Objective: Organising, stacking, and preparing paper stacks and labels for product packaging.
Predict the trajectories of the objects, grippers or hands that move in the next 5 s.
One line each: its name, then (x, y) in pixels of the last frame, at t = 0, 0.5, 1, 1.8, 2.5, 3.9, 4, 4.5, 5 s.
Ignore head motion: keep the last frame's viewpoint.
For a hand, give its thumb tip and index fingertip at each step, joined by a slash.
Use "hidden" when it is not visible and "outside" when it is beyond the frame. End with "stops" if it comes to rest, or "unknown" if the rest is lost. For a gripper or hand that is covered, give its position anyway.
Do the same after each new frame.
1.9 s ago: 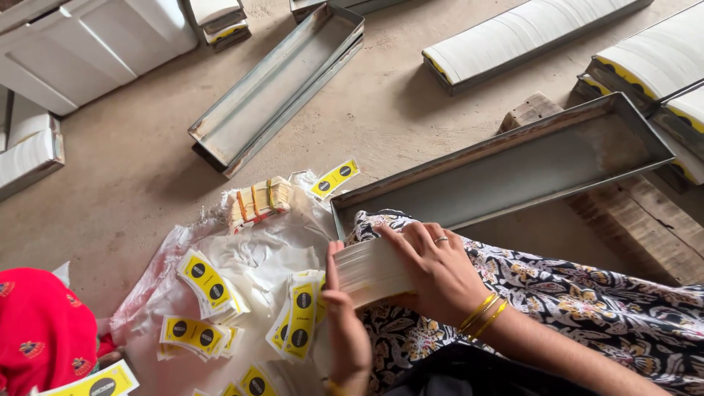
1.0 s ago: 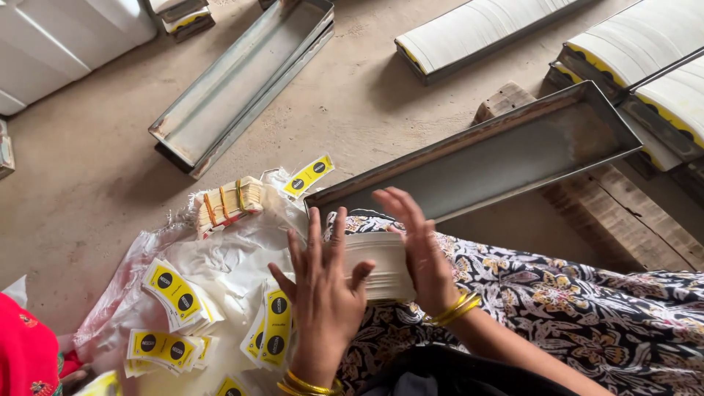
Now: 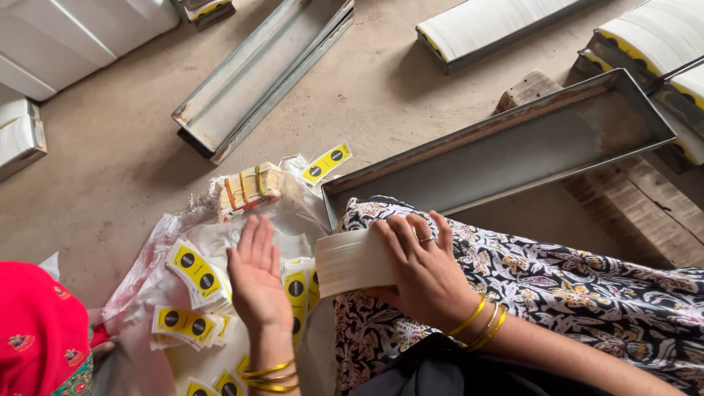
stack of yellow-printed paper cup blanks: (359, 262) (359, 261) (362, 260) (376, 256) (370, 265) outside outside outside outside
left hand: (227, 250)/(252, 216) (281, 256)/(280, 221) (246, 259)/(254, 215) (374, 232)/(362, 205) (359, 294)/(360, 227) (546, 284)/(539, 270) (537, 267)/(528, 263) (538, 172)/(521, 158) (591, 150)/(572, 141)
right hand: (367, 295)/(377, 221) (372, 292)/(377, 211) (379, 290)/(379, 210) (370, 295)/(378, 220) (377, 297)/(384, 223) outside outside outside outside

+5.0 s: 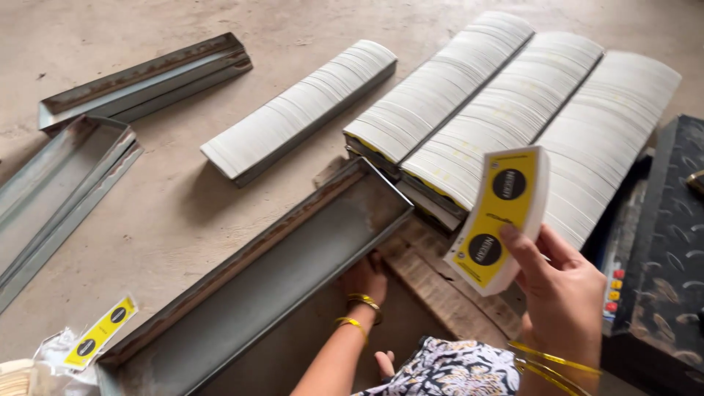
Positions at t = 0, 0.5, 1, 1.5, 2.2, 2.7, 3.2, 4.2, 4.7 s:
stack of yellow-printed paper cup blanks: (503, 218) (500, 224) (466, 220) (454, 216) (217, 338) (221, 342) (220, 352) (209, 370) (218, 372)
long grey metal tray: (262, 288) (262, 288) (262, 288) (276, 297) (325, 264) (339, 270) stops
left hand: (377, 253)/(363, 246) outside/(369, 390) (277, 362)/(266, 323) (275, 336)/(291, 315) (151, 369)/(143, 360) (130, 365)/(122, 355) outside/(174, 394) outside/(143, 347) outside
right hand: (508, 234)/(517, 219) (505, 249)/(522, 236) (464, 262)/(485, 248) (444, 261)/(463, 251) outside/(182, 363) outside/(194, 339) (211, 392)/(196, 368) outside/(195, 358) (204, 395)/(195, 368)

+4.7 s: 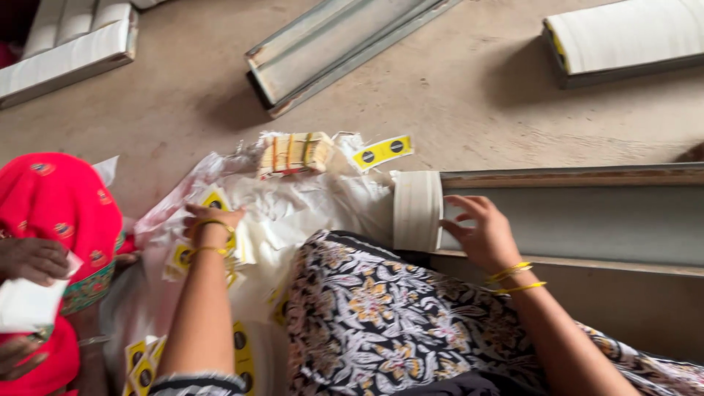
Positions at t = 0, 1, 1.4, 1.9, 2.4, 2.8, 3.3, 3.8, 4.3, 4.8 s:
stack of yellow-printed paper cup blanks: (418, 211) (439, 186) stops
stack of yellow-printed paper cup blanks: (218, 215) (195, 216) (438, 262) outside outside outside outside outside outside outside
left hand: (245, 208)/(180, 207) (210, 203)/(211, 194) (467, 257)/(460, 239) outside outside outside outside outside outside outside
right hand: (442, 224)/(446, 199) (435, 240)/(434, 222) (469, 340)/(512, 273) outside outside outside outside outside unknown

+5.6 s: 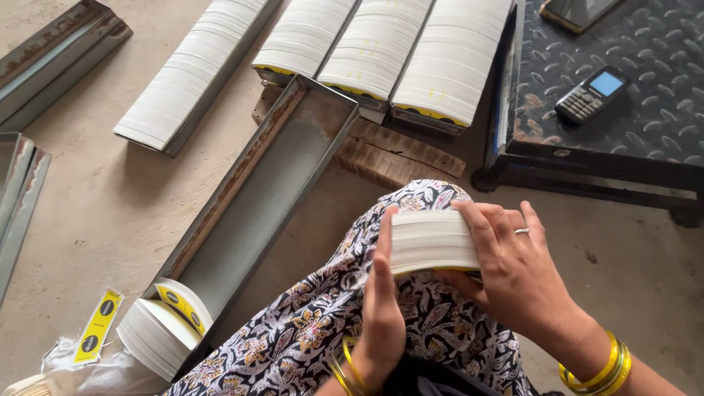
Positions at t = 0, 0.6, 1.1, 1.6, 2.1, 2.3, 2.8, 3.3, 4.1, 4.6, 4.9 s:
stack of yellow-printed paper cup blanks: (163, 330) (163, 330) (163, 330) (163, 330) (163, 330) (163, 330) (155, 336) (136, 346) (152, 334) stops
stack of yellow-printed paper cup blanks: (436, 242) (439, 242) (459, 248) (442, 253) (460, 230) (422, 229) (180, 287) (169, 296) (162, 304) (169, 298) (166, 297)
left hand: (373, 259)/(389, 211) (372, 272)/(385, 226) (467, 217)/(443, 193) (439, 301)/(428, 213) (423, 273)/(434, 216) (312, 264)/(289, 212) (179, 316)/(133, 297) (152, 344)/(97, 322) (188, 341)/(138, 318) (176, 335)/(137, 312) (188, 332)/(136, 306)
right hand: (439, 276)/(462, 201) (441, 275)/(459, 205) (444, 274)/(467, 211) (442, 279)/(469, 215) (480, 238)/(467, 188) (433, 249)/(421, 199) (171, 302)/(195, 268) (164, 314)/(191, 282) (189, 308)/(169, 278) (194, 303)/(166, 273) (188, 300)/(164, 272)

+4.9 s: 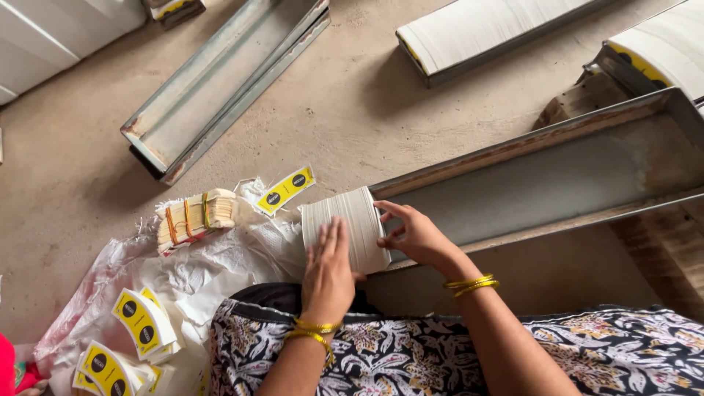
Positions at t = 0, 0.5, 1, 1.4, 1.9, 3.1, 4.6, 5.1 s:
stack of yellow-printed paper cup blanks: (363, 229) (363, 229) (362, 230) (361, 231) (367, 234) (363, 235) (374, 209) (374, 209)
stack of yellow-printed paper cup blanks: (143, 322) (143, 322) (143, 322) (143, 322) (143, 322) (143, 322) (155, 317) (219, 280)
left hand: (359, 275)/(339, 219) (369, 268)/(372, 216) (343, 257)/(298, 195) (323, 247)/(289, 197) (312, 248)/(305, 224) (328, 279)/(299, 209) (167, 303)/(117, 323) (210, 281)/(218, 251)
right hand: (377, 247)/(373, 202) (378, 237)/(375, 201) (378, 238)/(372, 200) (379, 244)/(370, 204) (385, 252)/(374, 206) (385, 263)/(372, 210) (397, 238)/(397, 204) (342, 272)/(337, 240)

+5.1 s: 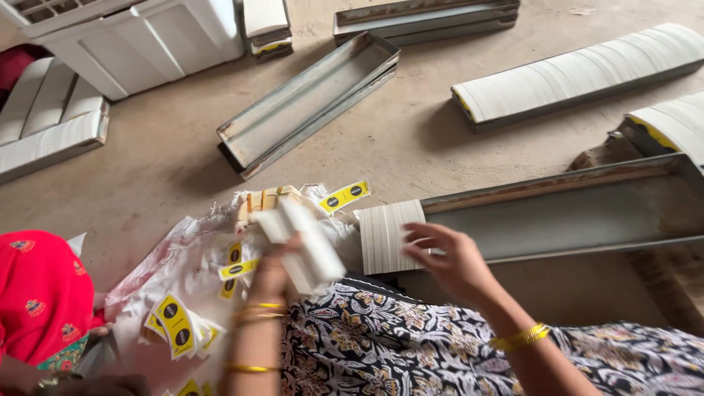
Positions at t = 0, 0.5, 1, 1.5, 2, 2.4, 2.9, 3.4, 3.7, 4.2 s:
stack of yellow-printed paper cup blanks: (300, 244) outside outside outside outside outside outside outside outside outside
left hand: (298, 240)/(298, 224) outside/(625, 264) outside outside outside outside outside outside outside outside
right hand: (407, 252)/(403, 229) outside outside outside outside outside outside outside outside outside

